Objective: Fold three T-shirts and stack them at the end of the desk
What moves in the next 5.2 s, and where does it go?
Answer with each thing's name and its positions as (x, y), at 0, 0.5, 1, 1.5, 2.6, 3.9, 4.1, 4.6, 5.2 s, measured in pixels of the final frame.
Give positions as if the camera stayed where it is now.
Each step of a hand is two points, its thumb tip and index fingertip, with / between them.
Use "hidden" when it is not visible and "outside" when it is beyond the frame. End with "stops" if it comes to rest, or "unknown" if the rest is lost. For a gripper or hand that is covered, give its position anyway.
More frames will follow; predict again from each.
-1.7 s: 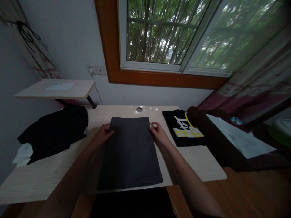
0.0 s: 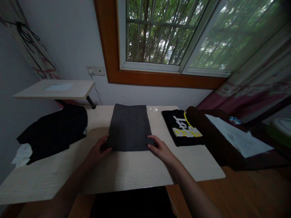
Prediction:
dark grey T-shirt: (130, 127) (130, 129) (131, 133) (130, 133) (130, 133) (130, 134) (131, 137) (131, 137) (129, 147)
left hand: (111, 148)/(108, 135) (108, 150)/(106, 140) (108, 157)/(111, 151) (127, 135)/(131, 128) (114, 127)/(113, 120) (113, 129)/(110, 121) (113, 131)/(111, 122) (113, 130)/(110, 120) (110, 138)/(112, 126)
right hand: (149, 144)/(148, 137) (156, 144)/(156, 141) (159, 153)/(157, 153) (136, 133)/(134, 125) (147, 130)/(147, 124) (149, 131)/(149, 126) (150, 134)/(149, 129) (149, 130)/(149, 126) (149, 137)/(148, 137)

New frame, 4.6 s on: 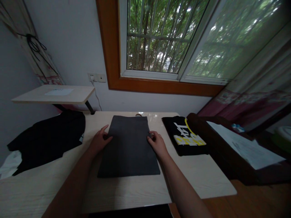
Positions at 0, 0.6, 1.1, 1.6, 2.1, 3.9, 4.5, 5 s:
dark grey T-shirt: (130, 145) (128, 156) (128, 157) (128, 157) (128, 157) (129, 156) (128, 158) (129, 113)
left hand: (111, 136)/(108, 126) (108, 145)/(110, 132) (118, 139)/(122, 132) (119, 138)/(120, 129) (116, 135)/(116, 127) (112, 152)/(105, 135) (112, 150)/(107, 132) (108, 126)/(103, 111)
right hand: (149, 138)/(149, 133) (149, 145)/(148, 144) (140, 138)/(137, 132) (127, 134)/(127, 126) (139, 132)/(142, 124) (151, 153)/(149, 139) (150, 151)/(147, 138) (155, 128)/(153, 126)

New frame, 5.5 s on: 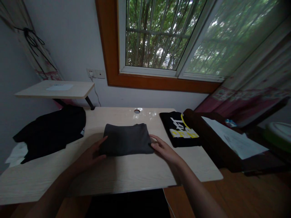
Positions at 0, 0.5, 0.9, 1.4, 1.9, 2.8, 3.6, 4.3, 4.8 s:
left hand: (105, 154)/(105, 136) (110, 142)/(103, 129) (108, 141)/(106, 136) (104, 134)/(103, 135) (108, 135)/(105, 132) (112, 129)/(110, 128) (108, 125)/(110, 121) (120, 130)/(120, 125) (110, 130)/(111, 125)
right hand: (152, 144)/(149, 136) (147, 136)/(148, 126) (148, 141)/(148, 134) (148, 131)/(150, 133) (145, 134)/(147, 129) (145, 127)/(147, 126) (144, 126)/(143, 120) (132, 131)/(133, 123) (143, 131)/(142, 124)

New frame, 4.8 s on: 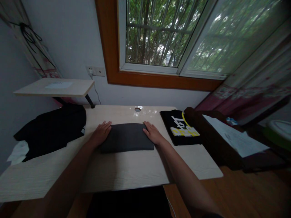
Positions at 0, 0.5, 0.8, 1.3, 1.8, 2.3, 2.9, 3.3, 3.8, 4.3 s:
left hand: (110, 128)/(112, 123) (103, 133)/(107, 124) (104, 135)/(111, 128) (105, 135)/(110, 128) (105, 135)/(110, 127) (105, 135)/(109, 127) (104, 141)/(109, 129) (104, 139)/(113, 132) (106, 139)/(107, 136) (110, 131)/(106, 123)
right hand: (143, 130)/(143, 123) (151, 131)/(149, 123) (152, 132)/(147, 125) (151, 133)/(145, 126) (150, 134)/(145, 127) (152, 138)/(148, 129) (150, 140)/(147, 130) (150, 137)/(146, 131) (151, 131)/(148, 131) (149, 129)/(147, 130)

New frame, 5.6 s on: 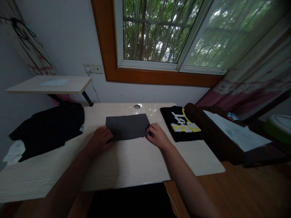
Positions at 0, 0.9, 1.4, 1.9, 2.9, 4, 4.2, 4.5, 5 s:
dark grey T-shirt: (127, 127) (127, 128) (128, 128) (127, 128) (129, 129) (138, 137) stops
left hand: (111, 140)/(113, 139) (110, 142)/(113, 141) (109, 143)/(112, 140) (105, 132)/(105, 133) (111, 138)/(113, 137) (123, 154)/(128, 154) (125, 154)/(131, 155) (118, 137)/(121, 137) (120, 136)/(121, 128)
right hand: (148, 135)/(146, 133) (144, 138)/(147, 136) (147, 137)/(147, 136) (142, 139)/(145, 137) (150, 131)/(149, 129) (147, 128)/(145, 122) (148, 128)/(146, 122) stops

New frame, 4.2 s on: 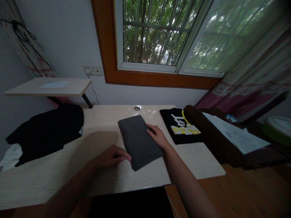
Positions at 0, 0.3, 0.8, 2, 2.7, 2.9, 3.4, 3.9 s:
dark grey T-shirt: (139, 140) (139, 141) (139, 141) (138, 148) stops
left hand: (125, 157)/(131, 158) (118, 140)/(121, 139) (119, 139)/(121, 131) unknown
right hand: (148, 130)/(146, 124) (148, 131)/(147, 124) (148, 133)/(147, 124) (146, 140)/(145, 126) (147, 133)/(142, 134) (146, 135)/(145, 131) (146, 134)/(148, 124) (146, 132)/(143, 134)

